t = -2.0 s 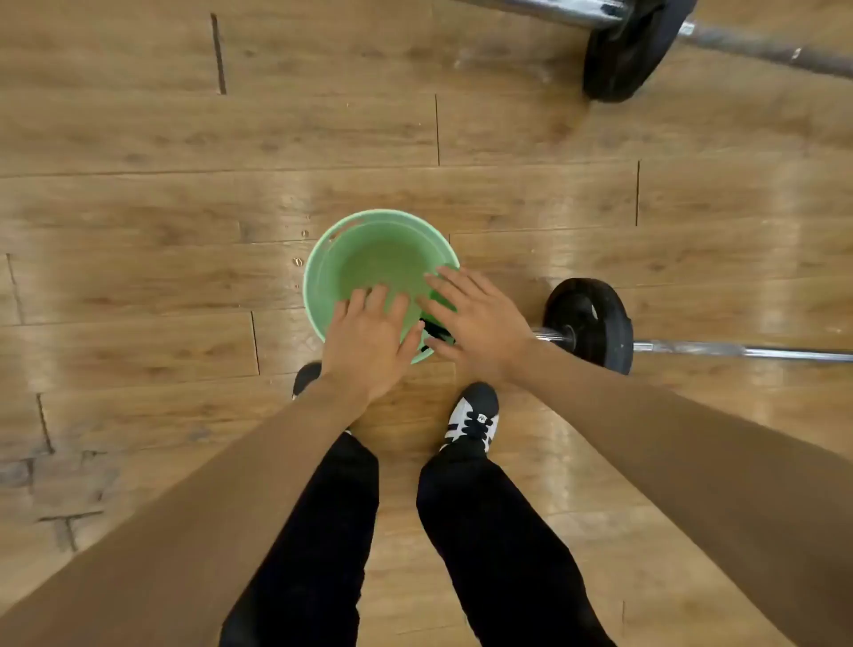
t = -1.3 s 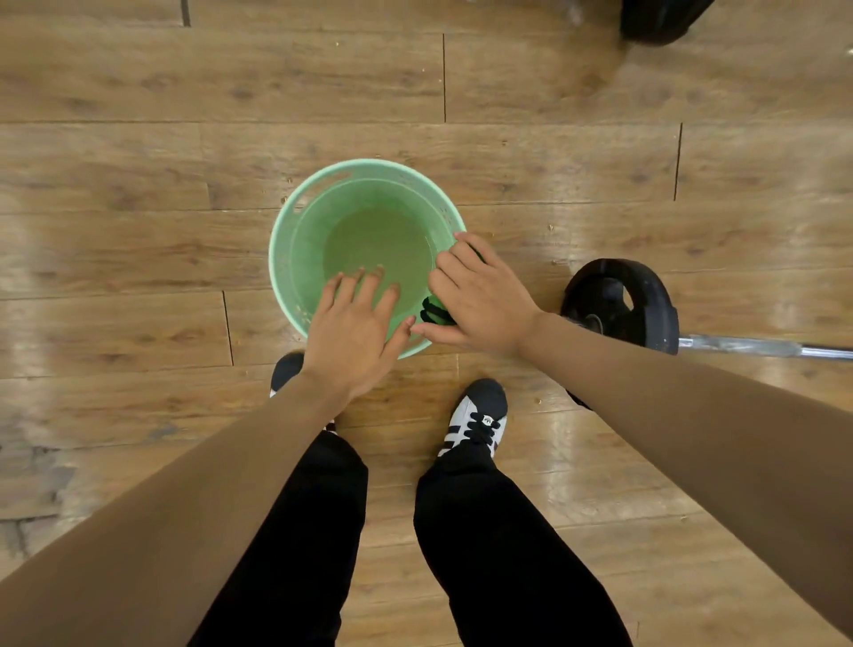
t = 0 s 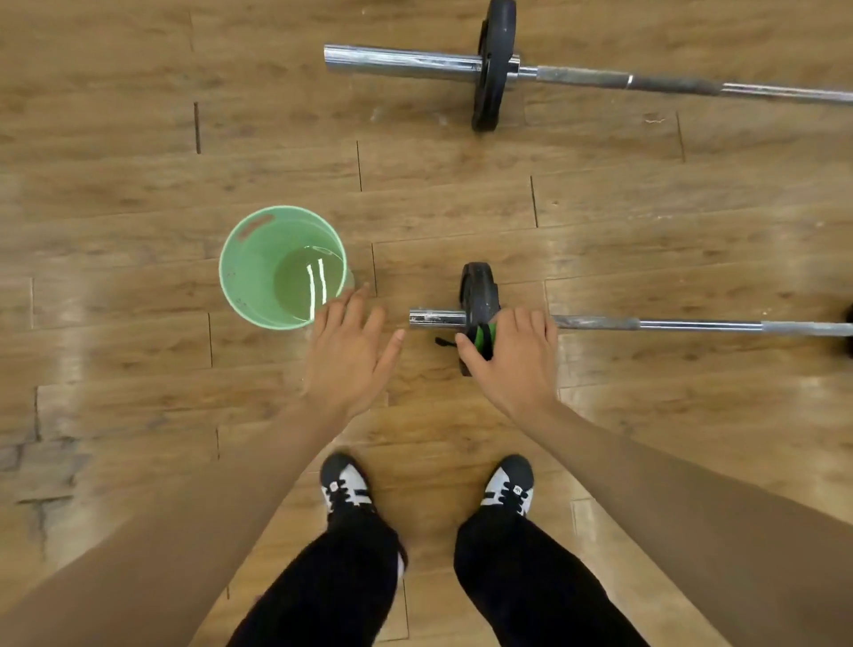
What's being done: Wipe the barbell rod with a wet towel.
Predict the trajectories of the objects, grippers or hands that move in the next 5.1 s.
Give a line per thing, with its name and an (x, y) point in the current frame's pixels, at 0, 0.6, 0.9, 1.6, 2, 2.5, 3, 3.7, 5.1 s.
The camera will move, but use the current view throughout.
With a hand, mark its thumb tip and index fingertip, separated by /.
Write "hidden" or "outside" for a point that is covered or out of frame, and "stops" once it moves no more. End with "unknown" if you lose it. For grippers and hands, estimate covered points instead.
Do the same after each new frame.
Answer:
green towel with black trim: (482, 341) (415, 317) (418, 309) (446, 316) (443, 313) (447, 312) (431, 309) (422, 312) (453, 304)
left hand: (395, 329)/(375, 323) (386, 334)/(373, 303) (404, 329)/(405, 297) (449, 329)/(439, 300) (447, 323)/(433, 302) (456, 324)/(444, 304) (450, 308)/(437, 306) (425, 316)/(423, 300) (455, 311)/(452, 291)
right hand: (462, 333)/(496, 341) (409, 318)/(430, 319) (408, 313)/(432, 307) (462, 308)/(477, 276) (467, 310)/(476, 279) (466, 311)/(477, 280) (468, 310)/(477, 275) (469, 318)/(476, 283) (470, 295)/(475, 262)

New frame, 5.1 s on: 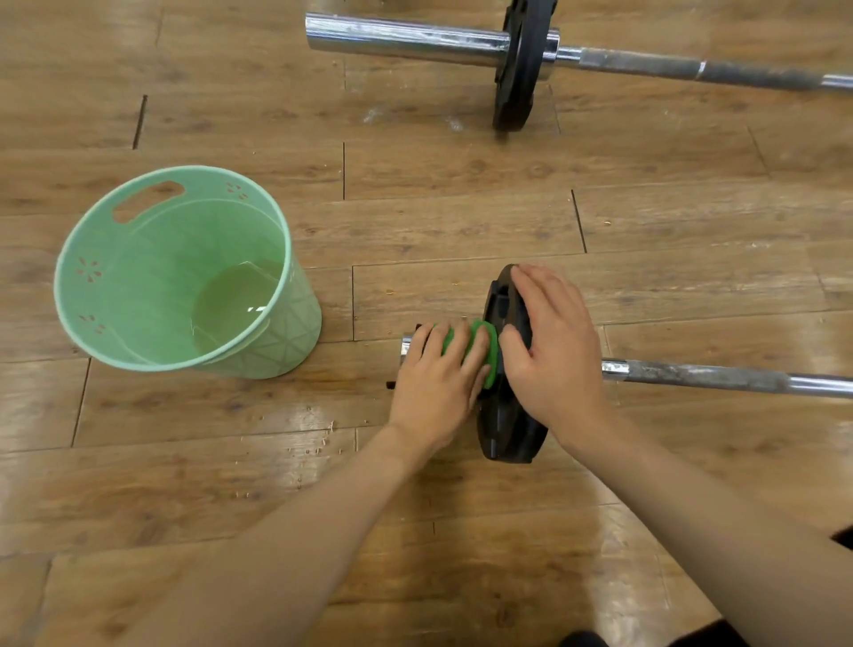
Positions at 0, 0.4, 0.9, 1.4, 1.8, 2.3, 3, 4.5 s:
green towel with black trim: (475, 350) (477, 343) (454, 362) (474, 371) (464, 359) (472, 355) (464, 348) (467, 342)
left hand: (479, 361)/(472, 328) (478, 360)/(470, 329) (459, 356)/(435, 349) (468, 397)/(464, 357) (469, 385)/(454, 354) (470, 357)/(451, 353) (466, 370)/(453, 333) (467, 342)/(448, 339)
right hand: (512, 321)/(517, 270) (513, 320)/(520, 269) (511, 355)/(522, 296) (510, 374)/(520, 312) (509, 348)/(519, 291) (509, 343)/(518, 287) (502, 315)/(511, 268) (505, 328)/(523, 267)

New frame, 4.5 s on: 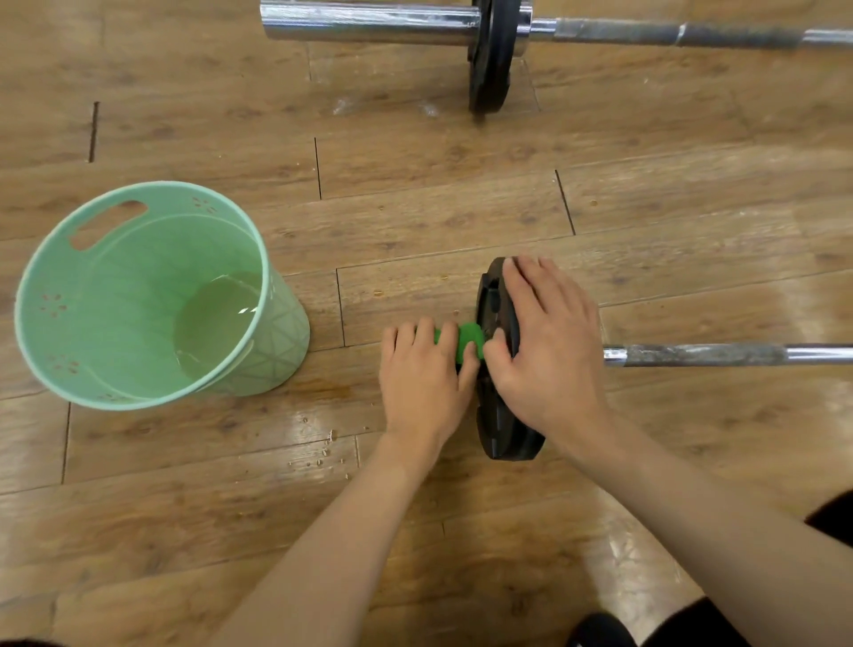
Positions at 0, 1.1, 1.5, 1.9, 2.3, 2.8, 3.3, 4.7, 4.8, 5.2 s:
green towel with black trim: (461, 341) (463, 387) (468, 372) (472, 348) (460, 359) (468, 350) (473, 355) (433, 339) (439, 325) (608, 293)
left hand: (461, 342)/(441, 340) (460, 410)/(444, 379) (465, 403)/(459, 368) (481, 361)/(468, 365) (457, 369)/(444, 377) (464, 374)/(438, 364) (463, 333)/(438, 356) (431, 314)/(408, 328) (440, 299)/(413, 319) (607, 276)/(568, 287)
right hand: (500, 329)/(513, 263) (508, 403)/(519, 340) (508, 382)/(520, 319) (509, 373)/(518, 312) (511, 376)/(518, 313) (507, 341)/(515, 286) (505, 339)/(511, 281) (503, 340)/(511, 285) (496, 334)/(510, 281) (644, 325)/(630, 241)

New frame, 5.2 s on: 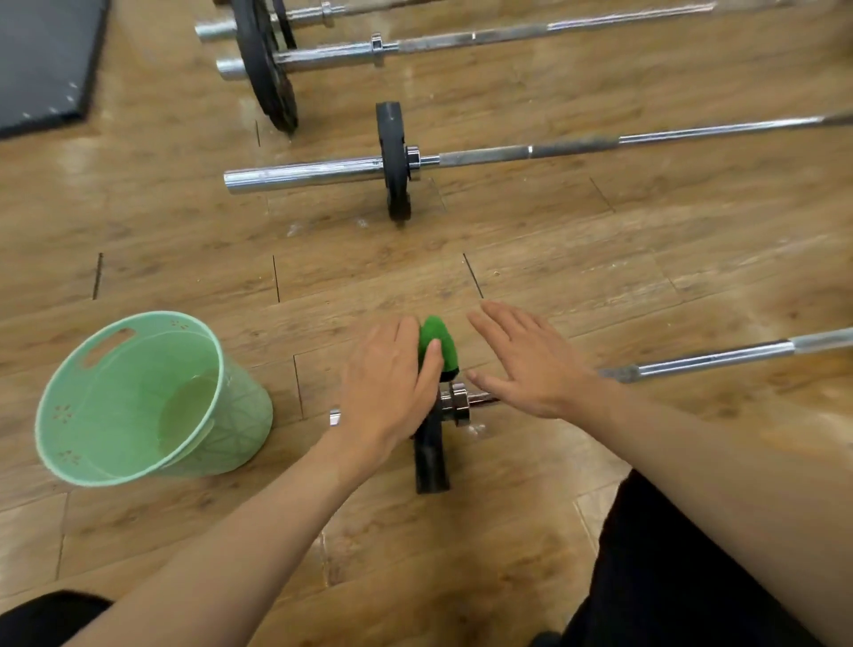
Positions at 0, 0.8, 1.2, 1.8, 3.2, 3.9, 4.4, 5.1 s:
green towel with black trim: (437, 347) (521, 393) (486, 402) (454, 397) (458, 393) (460, 392) hidden hidden
left hand: (429, 337)/(415, 347) (519, 393)/(491, 363) (459, 391)/(426, 334) (454, 395)/(423, 334) (452, 405)/(434, 345) (450, 402)/(433, 343) (454, 408)/(439, 344) (459, 430)/(447, 362)
right hand: (468, 364)/(472, 308) (520, 399)/(506, 359) (489, 416)/(483, 364) (458, 416)/(446, 374) (444, 408)/(443, 384) (446, 405)/(443, 386) (446, 373)/(446, 391) (447, 391)/(447, 391)

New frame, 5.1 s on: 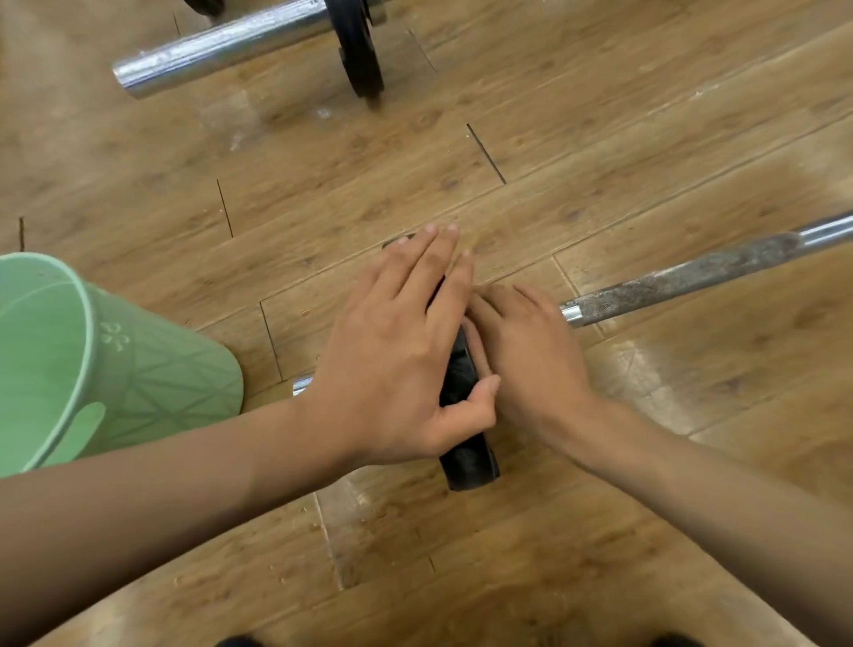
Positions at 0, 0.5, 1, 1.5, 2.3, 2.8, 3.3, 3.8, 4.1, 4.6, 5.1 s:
green towel with black trim: hidden hidden (495, 294) (521, 290) (561, 284) (556, 268) (530, 252) (513, 315) (599, 312) (570, 317) (553, 310)
left hand: (488, 367)/(453, 255) (486, 362)/(460, 262) (465, 310)/(449, 227) (463, 292)/(449, 218) (465, 304)/(450, 227) (458, 262)/(447, 198) (481, 296)/(447, 211) (487, 377)/(472, 268) (481, 367)/(488, 287) (497, 395)/(501, 310) (478, 308)/(484, 241)
right hand: (463, 308)/(466, 311) (463, 289)/(473, 303) (461, 321)/(459, 277) (459, 285)/(455, 286) (522, 275)/(525, 285) (517, 267)/(520, 276) (496, 261)/(501, 266) (522, 283)/(525, 284) (570, 304)/(564, 308) (529, 342)/(528, 314) (548, 308)/(542, 286)

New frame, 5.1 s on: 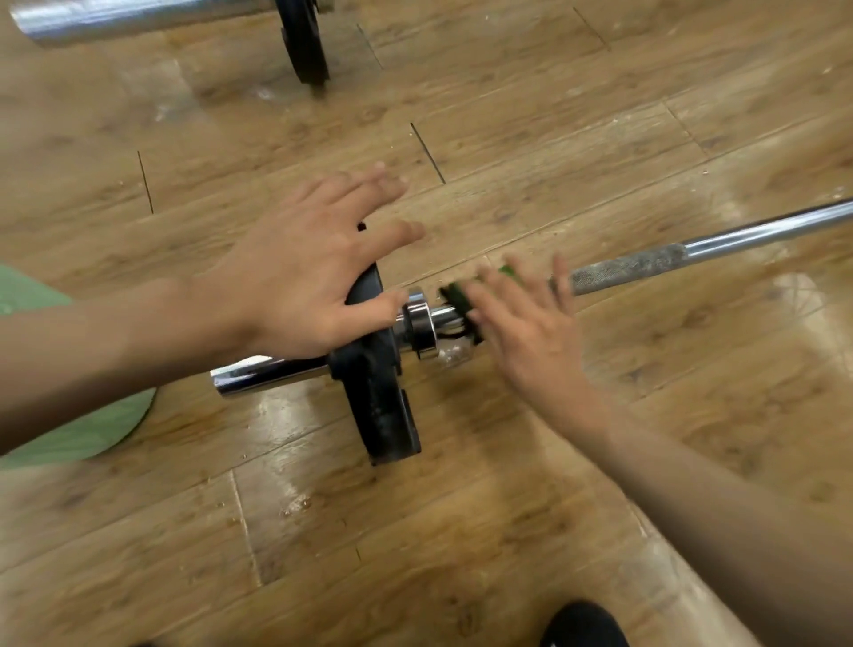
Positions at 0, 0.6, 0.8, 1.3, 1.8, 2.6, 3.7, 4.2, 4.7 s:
green towel with black trim: (482, 299) (511, 291) (518, 279) (530, 272) (523, 293) (461, 302) (601, 269) (565, 264) (624, 252)
left hand: (407, 286)/(417, 225) (403, 307)/(415, 248) (392, 304)/(400, 258) (411, 292)/(396, 243) (431, 330)/(411, 261) (436, 308)/(414, 268) (436, 294)/(422, 271) (435, 273)/(407, 256) (455, 269)/(408, 259)
right hand: (477, 297)/(473, 277) (520, 276)/(526, 270) (511, 282)/(509, 253) (502, 260)/(499, 276) (509, 267)/(516, 277) (463, 274)/(474, 282) (620, 221)/(622, 241) (561, 230)/(570, 247) (545, 239)/(547, 255)

